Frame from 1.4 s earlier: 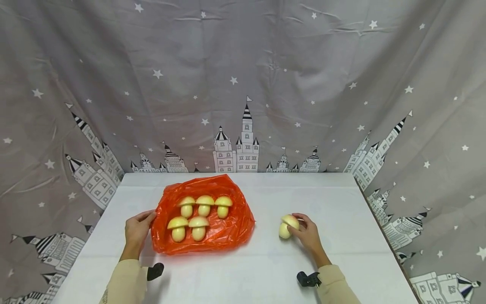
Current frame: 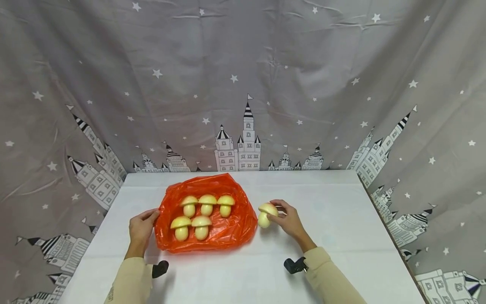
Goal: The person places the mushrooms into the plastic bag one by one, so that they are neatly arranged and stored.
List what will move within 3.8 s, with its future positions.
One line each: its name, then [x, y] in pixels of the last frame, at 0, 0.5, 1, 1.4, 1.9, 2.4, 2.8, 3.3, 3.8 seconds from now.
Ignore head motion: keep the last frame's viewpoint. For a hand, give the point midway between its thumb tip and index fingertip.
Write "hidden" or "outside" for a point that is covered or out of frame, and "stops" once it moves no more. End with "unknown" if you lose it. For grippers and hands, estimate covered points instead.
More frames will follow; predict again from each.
pale yellow mushroom: [267, 215] [255, 214] [245, 213] [237, 213] [227, 216] [222, 220] [220, 223] stops
right hand: [260, 209] [248, 208] [237, 207] [229, 206] [220, 209] [214, 213] [213, 216] stops

